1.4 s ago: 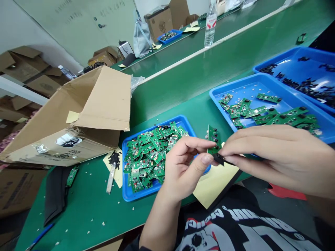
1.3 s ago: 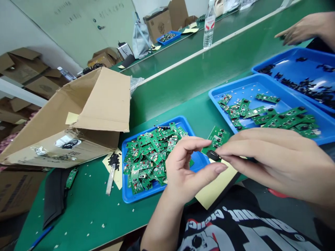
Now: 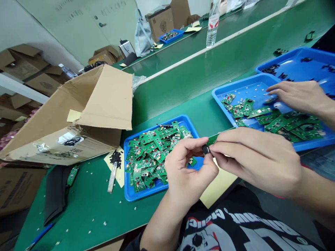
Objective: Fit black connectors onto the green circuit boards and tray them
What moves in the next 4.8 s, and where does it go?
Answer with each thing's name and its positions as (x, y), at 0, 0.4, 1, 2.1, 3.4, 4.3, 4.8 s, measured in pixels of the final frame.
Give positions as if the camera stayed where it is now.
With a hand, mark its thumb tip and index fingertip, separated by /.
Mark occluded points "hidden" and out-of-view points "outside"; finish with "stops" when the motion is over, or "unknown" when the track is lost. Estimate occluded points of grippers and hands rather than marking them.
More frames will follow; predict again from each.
green circuit board: (216, 139) (215, 148) (208, 141) hidden hidden hidden hidden
thin black strip: hidden hidden hidden hidden (201, 175) (235, 145) (208, 148)
left hand: (209, 153)/(211, 144) (212, 157)/(213, 147) (204, 140)/(201, 133) (264, 148)/(263, 142) (198, 177)/(196, 183) (174, 136)/(172, 134) (179, 143)/(179, 137)
right hand: (216, 149)/(211, 153) (221, 130)/(217, 138) unknown

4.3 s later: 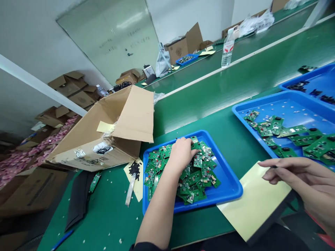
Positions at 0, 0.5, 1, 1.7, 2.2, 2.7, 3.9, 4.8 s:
green circuit board: hidden (205, 170) (210, 183) (234, 202) (235, 208) (235, 208) (231, 240) (208, 176)
thin black strip: (273, 167) (242, 167) (218, 173) (239, 185) (238, 188) (237, 187) hidden (234, 193)
left hand: (196, 150)/(194, 148) (211, 159)/(207, 152) (215, 175)/(210, 159) (237, 193)/(232, 182) (232, 188)/(229, 182) (233, 187)/(227, 180) (250, 237)/(247, 183) (234, 198)/(227, 188)
right hand: (272, 168)/(271, 173) (239, 167)/(241, 174) (221, 172)/(219, 178) (242, 185)/(238, 191) (241, 189)/(238, 195) (242, 190)/(238, 196) (253, 219)/(251, 232) (236, 186)/(223, 183)

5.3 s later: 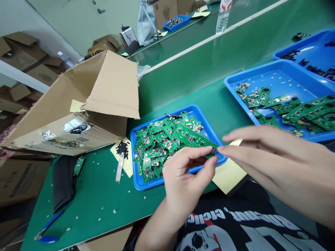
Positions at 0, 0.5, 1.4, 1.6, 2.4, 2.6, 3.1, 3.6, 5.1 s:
green circuit board: (196, 139) (200, 142) (211, 147) (215, 149) (214, 150) (224, 153) (230, 174) (228, 156) (220, 146)
left hand: (221, 159)/(218, 151) (224, 165)/(222, 163) (240, 194)/(208, 165) (227, 188)/(212, 167) (237, 166)/(223, 143) (217, 152)/(220, 132) (219, 152)/(219, 142) (220, 153)/(223, 134) (229, 161)/(213, 161)
right hand: (236, 152)/(219, 150) (237, 152)/(219, 158) (232, 170)/(222, 176) (223, 154)/(214, 156) (228, 144)/(212, 147) (229, 141)/(212, 138) (233, 145)/(217, 152) (232, 142)/(230, 147) (236, 162)/(239, 168)

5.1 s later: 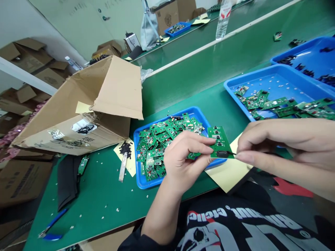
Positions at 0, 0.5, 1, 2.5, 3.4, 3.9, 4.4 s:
green circuit board: (220, 142) (219, 141) (215, 139) (222, 147) (225, 159) (220, 166) (217, 187)
thin black strip: (236, 154) (242, 156) (243, 154) (247, 161) (238, 144) (234, 136) hidden
left hand: (228, 155)/(214, 156) (225, 155)/(215, 160) (219, 151)/(217, 158) (231, 179)/(216, 145) (228, 142)/(223, 130) (229, 148)/(216, 132) (236, 169)/(229, 129)
right hand: (234, 154)/(237, 161) (241, 152)/(251, 159) (241, 148)/(256, 152) (222, 140)/(223, 138) unknown

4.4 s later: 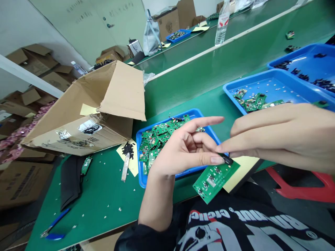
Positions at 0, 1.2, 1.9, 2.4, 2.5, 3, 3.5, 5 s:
green circuit board: (216, 178) (199, 133) (199, 118) (215, 118) (219, 118) (227, 132) (219, 132) (240, 146)
left hand: (233, 161)/(227, 126) (181, 103)/(201, 125) (214, 126)/(187, 119) (216, 131)/(214, 113) (214, 131)/(218, 112) (234, 154)/(242, 117) (220, 147)/(223, 126) (229, 138)/(222, 131)

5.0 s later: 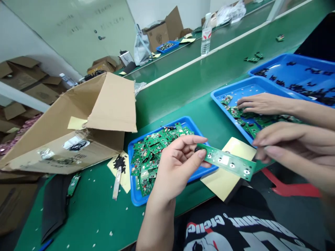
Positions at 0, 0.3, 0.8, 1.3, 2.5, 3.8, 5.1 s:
green circuit board: (226, 161) (241, 144) hidden hidden hidden hidden hidden
green circuit board: hidden hidden hidden hidden (179, 133) (173, 145) (209, 179)
thin black strip: hidden hidden (302, 147) (215, 147) hidden hidden hidden
left hand: (215, 153)/(209, 145) (228, 133)/(232, 129) (262, 125)/(262, 125) (218, 151)/(219, 155) (184, 141)/(179, 134) (176, 144)/(169, 140) (206, 163)/(204, 156)

